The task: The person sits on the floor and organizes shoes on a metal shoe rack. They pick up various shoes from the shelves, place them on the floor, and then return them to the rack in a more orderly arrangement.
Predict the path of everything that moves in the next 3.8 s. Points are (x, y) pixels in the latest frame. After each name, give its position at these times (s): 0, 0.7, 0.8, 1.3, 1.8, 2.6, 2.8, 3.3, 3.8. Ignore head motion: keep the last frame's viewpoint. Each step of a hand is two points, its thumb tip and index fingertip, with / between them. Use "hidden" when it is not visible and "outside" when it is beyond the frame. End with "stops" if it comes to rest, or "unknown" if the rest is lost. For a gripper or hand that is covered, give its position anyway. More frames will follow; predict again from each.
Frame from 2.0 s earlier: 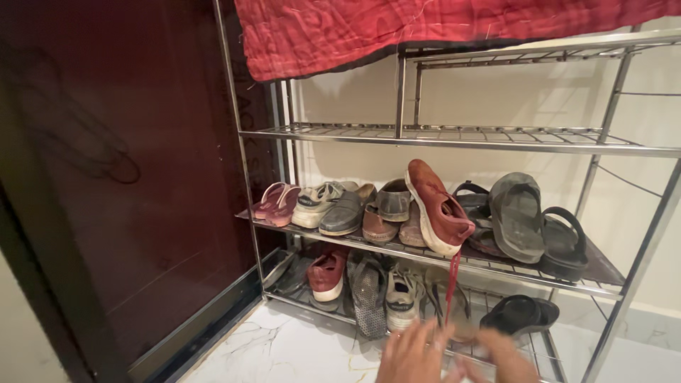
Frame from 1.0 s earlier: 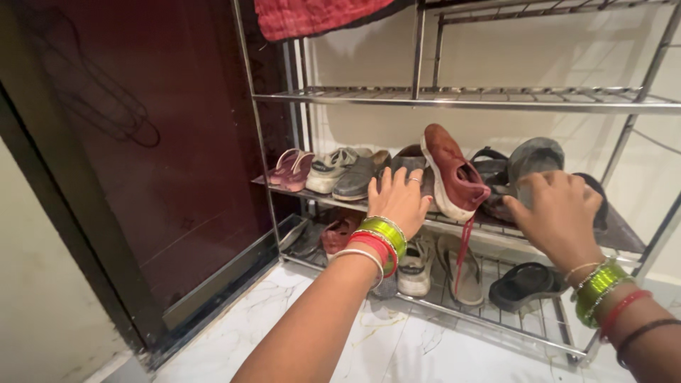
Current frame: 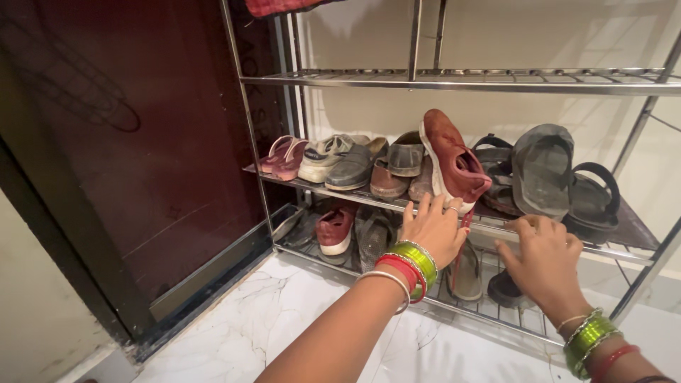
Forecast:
left hand: (465, 232)/(457, 199) (419, 248)/(410, 218) (420, 251)/(411, 222) (425, 252)/(415, 219) (338, 236)/(327, 208) (315, 216)/(302, 187) (322, 218)/(309, 189) (357, 217)/(346, 186) (396, 234)/(383, 202)
right hand: (498, 246)/(510, 227) (500, 255)/(508, 236) (515, 256)/(521, 236) (515, 255)/(522, 237) (418, 229)/(423, 215) (359, 213)/(365, 189) (361, 214)/(369, 189) (393, 220)/(406, 196) (438, 236)/(450, 214)

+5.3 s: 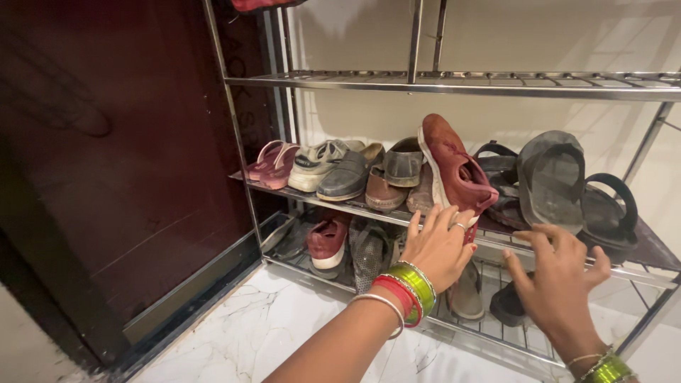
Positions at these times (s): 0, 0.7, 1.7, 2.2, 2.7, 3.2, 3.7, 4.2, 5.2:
grey sandal: (551, 182) (551, 182) (551, 182) (551, 182) (551, 182) (551, 182) (545, 180) (557, 191) (547, 225)
left hand: (472, 247)/(469, 210) (493, 224)/(493, 189) (492, 263)/(511, 217) (490, 282)/(502, 241) (513, 261)/(506, 216) (515, 278)/(506, 248) (516, 275)/(505, 259) (517, 251)/(509, 253) (517, 244)/(498, 242)
right hand: (505, 255)/(520, 237) (529, 237)/(555, 204) (542, 266)/(552, 221) (546, 266)/(552, 224) (551, 257)/(554, 222) (519, 245)/(545, 220) (527, 237)/(545, 224) (536, 240)/(559, 232) (560, 261)/(604, 242)

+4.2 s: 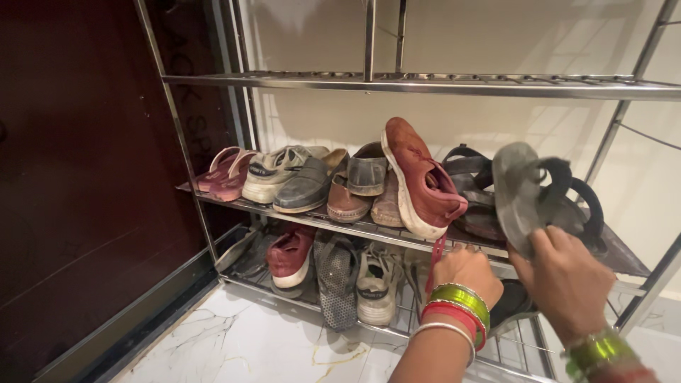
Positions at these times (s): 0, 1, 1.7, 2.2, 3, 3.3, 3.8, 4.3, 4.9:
grey sandal: (529, 200) (523, 238) (491, 275) (364, 363) outside outside outside outside outside
left hand: (492, 267)/(483, 269) (492, 260)/(472, 258) (469, 299)/(445, 253) outside/(339, 326) outside outside outside outside outside/(311, 367)
right hand: (512, 255)/(535, 246) (538, 278)/(582, 256) (499, 316)/(523, 295) outside/(418, 366) outside outside outside outside outside

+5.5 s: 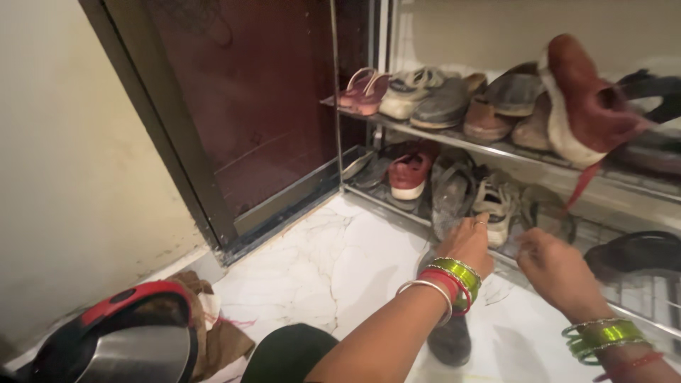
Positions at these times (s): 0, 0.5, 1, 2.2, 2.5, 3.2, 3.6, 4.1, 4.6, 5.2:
black toe-loop sandal: outside outside outside outside outside outside outside outside outside (662, 253)
left hand: (483, 255)/(484, 217) (583, 239)/(594, 188) (679, 218)/outside outside outside outside outside outside outside (643, 263)/(621, 236)
right hand: (523, 258)/(522, 243) (631, 246)/(636, 224) outside outside outside outside outside outside outside outside

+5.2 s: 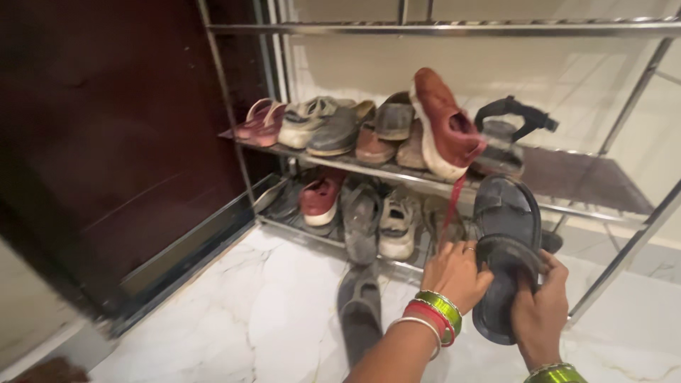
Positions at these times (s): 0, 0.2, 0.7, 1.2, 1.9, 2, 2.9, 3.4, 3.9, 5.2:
grey sandal: (360, 312) (360, 312) (360, 312) (360, 312) (362, 330) (362, 328) (351, 322) (327, 314) (331, 318) (331, 318)
black toe-loop sandal: (507, 255) (468, 269) (427, 321) (419, 352) (424, 340) (424, 338) (406, 333) (406, 333) (406, 333) (427, 352)
left hand: (486, 272)/(471, 248) (451, 280)/(438, 264) (420, 333)/(398, 322) (386, 356)/(388, 339) (353, 336)/(358, 329) (351, 333)/(357, 327) (324, 327)/(320, 315) (310, 313)/(305, 296) (391, 334)/(371, 296) (416, 351)/(418, 320)
right hand: (523, 270)/(544, 254) (484, 280)/(500, 268) (443, 330)/(454, 312) (434, 352)/(440, 334) (435, 331)/(448, 333) (434, 330)/(450, 329) (357, 343)/(361, 317) (334, 339)/(337, 308) (416, 320)/(410, 294) (451, 351)/(454, 337)

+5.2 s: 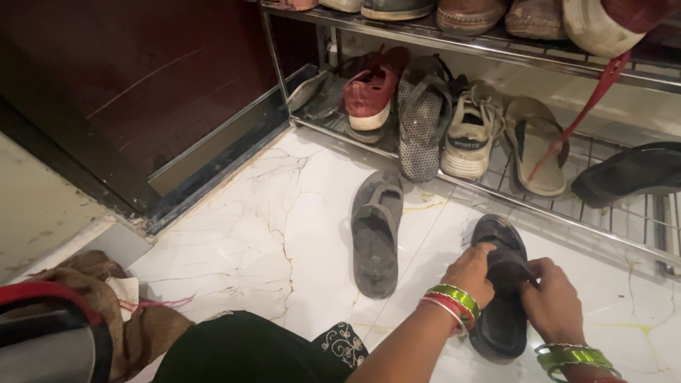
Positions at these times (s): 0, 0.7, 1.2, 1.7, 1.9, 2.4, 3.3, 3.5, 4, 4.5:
black toe-loop sandal: (500, 285) (508, 295) (542, 323) (542, 323) (542, 323) (542, 323) hidden hidden hidden hidden
left hand: (484, 282)/(490, 246) (507, 258)/(500, 225) (540, 218)/(533, 180) (620, 180)/(624, 131) (666, 167)/(672, 108) outside outside outside outside outside
right hand: (526, 284)/(531, 269) (523, 265)/(530, 235) (570, 228)/(587, 197) outside outside outside outside outside outside outside

